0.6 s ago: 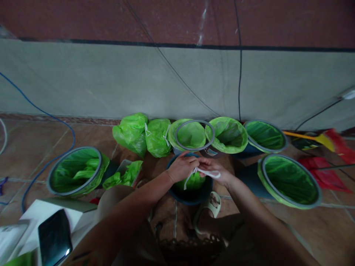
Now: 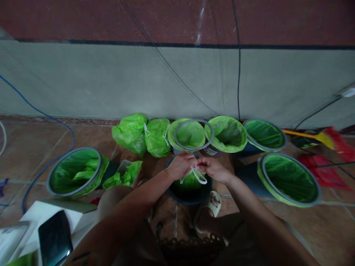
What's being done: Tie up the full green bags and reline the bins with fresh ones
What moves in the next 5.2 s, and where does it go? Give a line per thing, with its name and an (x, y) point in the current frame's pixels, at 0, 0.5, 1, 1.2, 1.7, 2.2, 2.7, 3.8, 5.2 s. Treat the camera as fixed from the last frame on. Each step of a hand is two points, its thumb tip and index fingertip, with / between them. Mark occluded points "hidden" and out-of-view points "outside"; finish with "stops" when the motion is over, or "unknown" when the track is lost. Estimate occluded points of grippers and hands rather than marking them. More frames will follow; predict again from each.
full green bag with white drawstring: (191, 183) (190, 182) (189, 180) (188, 179) (188, 180) (189, 182) (188, 180) (190, 182) (188, 168)
left hand: (197, 167)/(194, 169) (194, 165)/(194, 167) (191, 164)/(193, 167) (187, 163)/(187, 165) (195, 157)/(191, 165) (200, 170)/(196, 173) (197, 164)/(195, 166) (195, 166)/(195, 168) (185, 161)/(187, 149)
right hand: (194, 169)/(195, 168) (197, 164)/(195, 164) (201, 165)/(199, 165) (201, 168)/(202, 169) (199, 168)/(200, 170) (212, 146)/(205, 144) (195, 166)/(198, 169) (195, 168)/(196, 170) (186, 132)/(183, 132)

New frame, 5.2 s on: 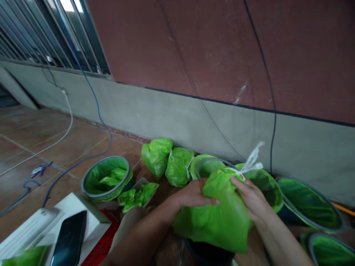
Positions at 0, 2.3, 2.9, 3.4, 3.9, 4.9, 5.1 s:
full green bag with white drawstring: (219, 213) (169, 151) stops
empty green bin liner: (146, 194) (159, 178) (205, 194) (203, 192) (201, 184) (192, 191) (193, 192)
left hand: (220, 205)/(221, 192) (182, 162)/(175, 154) (194, 176)/(193, 178) (183, 171)/(179, 176) (160, 163)/(157, 159) (185, 164)/(187, 162) (187, 164)/(189, 162)
right hand: (226, 177)/(219, 174) (172, 168)/(174, 169) (228, 177)/(226, 171) (252, 193)/(253, 192) (289, 202)/(292, 203) (222, 207)/(220, 202) (226, 204)/(226, 207)

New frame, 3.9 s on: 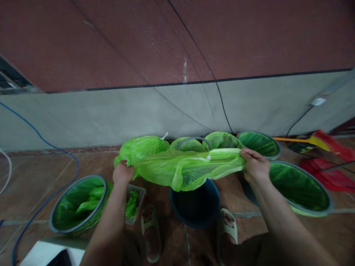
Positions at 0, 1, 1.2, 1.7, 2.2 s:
empty green bin liner: (183, 167) (178, 176) (178, 176) (191, 168) (185, 161)
left hand: (133, 165)/(129, 162) (154, 156)/(158, 153) (156, 154)/(159, 153) (163, 164)/(168, 159) (147, 158)/(148, 155)
right hand: (240, 151)/(242, 151) (197, 178)/(195, 175) (200, 174)/(200, 176) (223, 155)/(223, 152) (232, 154)/(237, 156)

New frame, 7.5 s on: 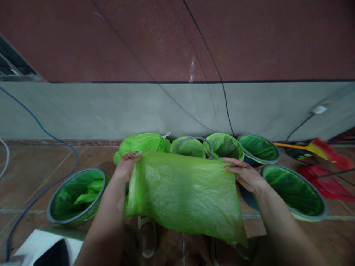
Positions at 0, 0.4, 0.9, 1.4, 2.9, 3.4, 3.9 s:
empty green bin liner: (186, 194) (188, 189) (189, 187) (195, 180) (184, 194) (191, 199) (196, 197)
left hand: (143, 157)/(140, 152) (139, 155)/(140, 147) (149, 166)/(152, 158) (142, 154)/(143, 152) (171, 172)/(168, 171) (191, 177)/(189, 181) (183, 189)/(185, 190)
right hand: (225, 167)/(222, 159) (224, 174)/(220, 162) (227, 173)/(224, 169) (233, 156)/(233, 157) unknown

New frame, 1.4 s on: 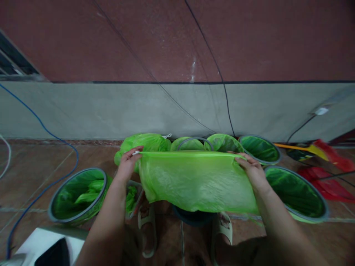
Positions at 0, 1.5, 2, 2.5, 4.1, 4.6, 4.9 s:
empty green bin liner: (195, 180) (184, 194) (192, 200) (196, 197) (197, 202) stops
left hand: (143, 154)/(144, 152) (171, 172)/(168, 171) (192, 178)/(189, 181) (184, 189)/(185, 190) (182, 184)/(184, 174) (179, 175)/(179, 179) (185, 176)/(185, 179)

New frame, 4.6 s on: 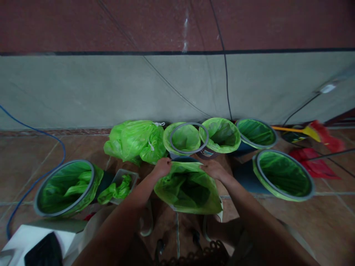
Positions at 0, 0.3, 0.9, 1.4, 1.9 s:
left hand: (170, 163)/(171, 167) (177, 165)/(177, 168) (181, 170)/(178, 172) (182, 174)/(179, 174) (177, 165)/(175, 168)
right hand: (200, 167)/(200, 168) (196, 168)/(195, 165) (193, 171)/(189, 162) (188, 166)/(186, 170) (200, 166)/(199, 167)

